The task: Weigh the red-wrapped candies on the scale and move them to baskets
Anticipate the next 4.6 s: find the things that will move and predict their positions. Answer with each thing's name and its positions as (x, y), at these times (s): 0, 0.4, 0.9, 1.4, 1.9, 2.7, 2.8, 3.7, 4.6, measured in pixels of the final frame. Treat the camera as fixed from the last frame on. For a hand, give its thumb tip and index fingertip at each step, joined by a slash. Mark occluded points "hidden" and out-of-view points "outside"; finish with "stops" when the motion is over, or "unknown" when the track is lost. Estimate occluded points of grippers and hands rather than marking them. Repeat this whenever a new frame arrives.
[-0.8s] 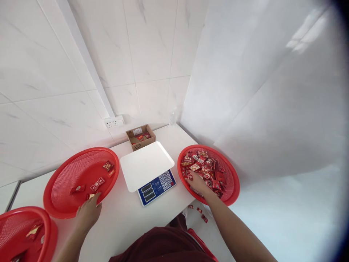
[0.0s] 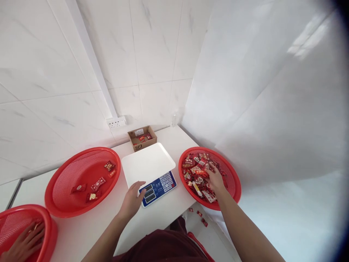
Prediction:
red candy with white picture: hidden (153, 173) (137, 181) (131, 174) stops
red candy with white dots: hidden hidden (156, 181) (161, 172) (154, 167) stops
red candy with white characters: hidden hidden (129, 192) (119, 203) (124, 202) (129, 179) stops
small orange candy: hidden hidden (142, 187) (136, 197) (140, 197) (147, 198) (147, 195) hidden (140, 164)
small orange candy: hidden hidden hidden hidden hidden (145, 212) (146, 213) (148, 160) (148, 160)
left hand: (146, 190)/(146, 183) (164, 180)/(163, 177) (146, 189)/(143, 187) (139, 199)/(138, 196) (143, 195)/(145, 195) (150, 201)/(148, 206) (151, 200)/(149, 206) (150, 178)/(146, 167) (160, 169)/(157, 159)
right hand: (204, 168)/(208, 162) (169, 172)/(168, 165) (153, 172)/(154, 173) (161, 170)/(162, 163) (143, 191)/(141, 190) (144, 203)/(139, 201) (144, 198)/(143, 201) (187, 184)/(186, 182) (197, 190)/(195, 188)

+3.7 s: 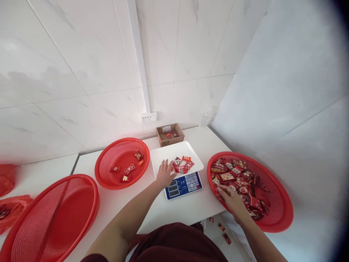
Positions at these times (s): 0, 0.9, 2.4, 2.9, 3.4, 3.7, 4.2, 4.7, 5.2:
red plastic mesh basket: (122, 163) (122, 163) hidden (51, 236) (59, 214) stops
red plastic mesh basket: (50, 220) (50, 220) hidden (108, 163) (120, 162) stops
left hand: (178, 172)/(174, 161) (187, 166)/(184, 156) unknown
right hand: (218, 188)/(216, 186) (229, 197)/(226, 195) (222, 195)/(221, 194) stops

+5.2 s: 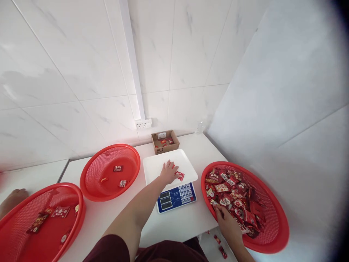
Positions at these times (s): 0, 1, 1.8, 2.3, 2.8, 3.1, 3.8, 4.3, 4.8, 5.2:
red candy with white dots: (179, 175) hidden (115, 186) stops
white wrapped candy: hidden hidden hidden hidden (231, 199) (210, 201) (164, 171) (162, 168) stops
small red candy: hidden hidden hidden hidden hidden hidden hidden (173, 192) (159, 178) (159, 178)
small red candy: hidden hidden hidden hidden hidden hidden hidden hidden (179, 179) (173, 171)
red and gold candy: hidden hidden hidden hidden hidden hidden (194, 196) (187, 216) (179, 191) (183, 188)
left hand: (180, 175)/(179, 168) (124, 169)/(125, 167) (174, 200)/(174, 193) (179, 209)/(181, 203) (191, 212)/(193, 205) (220, 204)/(211, 193) (172, 178)/(164, 170) (170, 186)/(170, 187) (159, 190)/(160, 192) (152, 191)/(152, 186)
right hand: (217, 209)/(214, 207) (217, 209)/(215, 207) (209, 196)/(208, 184) (210, 196)/(207, 190) (238, 187)/(241, 182) (215, 186)/(216, 177) (194, 192)/(194, 186) (180, 203)/(179, 198) (176, 179)/(175, 176) (179, 182)/(179, 172)

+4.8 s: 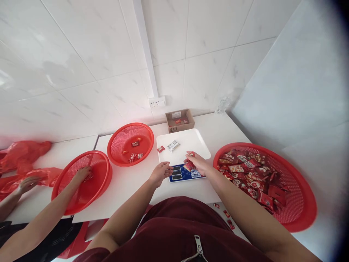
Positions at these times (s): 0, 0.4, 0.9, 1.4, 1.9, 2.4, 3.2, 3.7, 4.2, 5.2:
small red candy: (189, 155) (184, 148) stops
red and gold candy: (189, 166) (193, 163) (180, 154) stops
shiny red-orange candy: hidden hidden hidden hidden hidden hidden (178, 166) (176, 150) stops
small orange candy: hidden hidden hidden hidden hidden hidden hidden (166, 165) (169, 160) (172, 157)
red candy with round white logo: hidden hidden hidden hidden hidden hidden (189, 177) (196, 177) (199, 178) (203, 181)
left hand: (169, 163)/(170, 164) (163, 163)/(163, 158) (172, 161)/(170, 151) (181, 173)/(180, 164) (180, 177)/(182, 170) (179, 178)/(180, 171) (182, 163)/(184, 168) (171, 168)/(169, 162) (173, 161)/(171, 160) (165, 163)/(163, 160)
right hand: (186, 154)/(186, 152) (189, 157)/(190, 149) (215, 163)/(216, 155) (219, 173)/(220, 167) (222, 171)/(217, 164) (234, 167)/(229, 165) (190, 171)/(188, 169) (198, 174)/(197, 171) (200, 176)/(199, 173) (204, 179)/(203, 176)

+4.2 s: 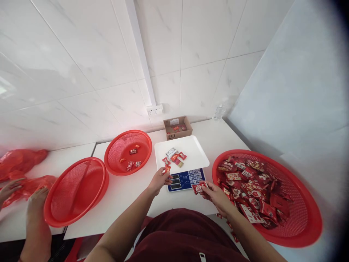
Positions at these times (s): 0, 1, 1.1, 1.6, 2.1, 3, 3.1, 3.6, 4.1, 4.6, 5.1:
red plastic mesh basket: (76, 191) (76, 191) (76, 191) (76, 191) (76, 191) (85, 165) (94, 158) (118, 151) (131, 156) stops
red plastic mesh basket: (128, 152) (128, 152) (128, 152) (128, 152) (128, 152) (121, 192) (118, 202) (81, 210) (73, 186) stops
red candy with round white logo: (198, 188) (203, 191) (203, 191) (215, 181) hidden hidden hidden hidden hidden hidden hidden
left hand: (171, 170)/(169, 169) (163, 172)/(161, 169) (162, 176)/(161, 173) (144, 171)/(142, 165) (125, 167)/(108, 165) (100, 176)/(104, 166) (102, 178)/(107, 167) (104, 173)/(114, 170) (106, 173)/(118, 166) unknown
right hand: (199, 186)/(198, 183) (203, 189)/(202, 186) (204, 189)/(203, 186) (217, 179)/(217, 178) (215, 186)/(220, 176) (213, 188)/(217, 180) stops

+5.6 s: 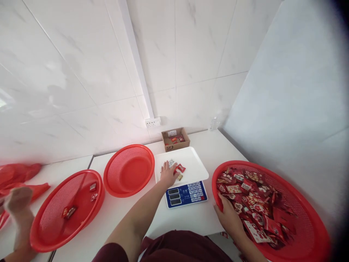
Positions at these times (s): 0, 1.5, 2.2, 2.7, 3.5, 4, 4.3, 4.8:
white wrapped candy: (171, 163) (133, 177) stops
red candy with gold label: hidden hidden hidden hidden (203, 192) (164, 161) stops
red and white candy packet: hidden hidden hidden hidden (223, 221) (195, 176) (197, 179) (181, 172)
left hand: (178, 173)/(176, 165) (187, 176)/(184, 173) (142, 166)/(137, 162) (187, 193)/(188, 188) (199, 191)/(198, 188) (175, 183)/(169, 179) (171, 201)/(170, 200) (173, 198)/(171, 194)
right hand: (215, 203)/(216, 195) (215, 203)/(217, 194) (232, 201)/(232, 191) (239, 206)/(231, 200) (208, 200)/(203, 198) (193, 163)/(191, 167) (195, 167)/(195, 171) (231, 181)/(236, 173)

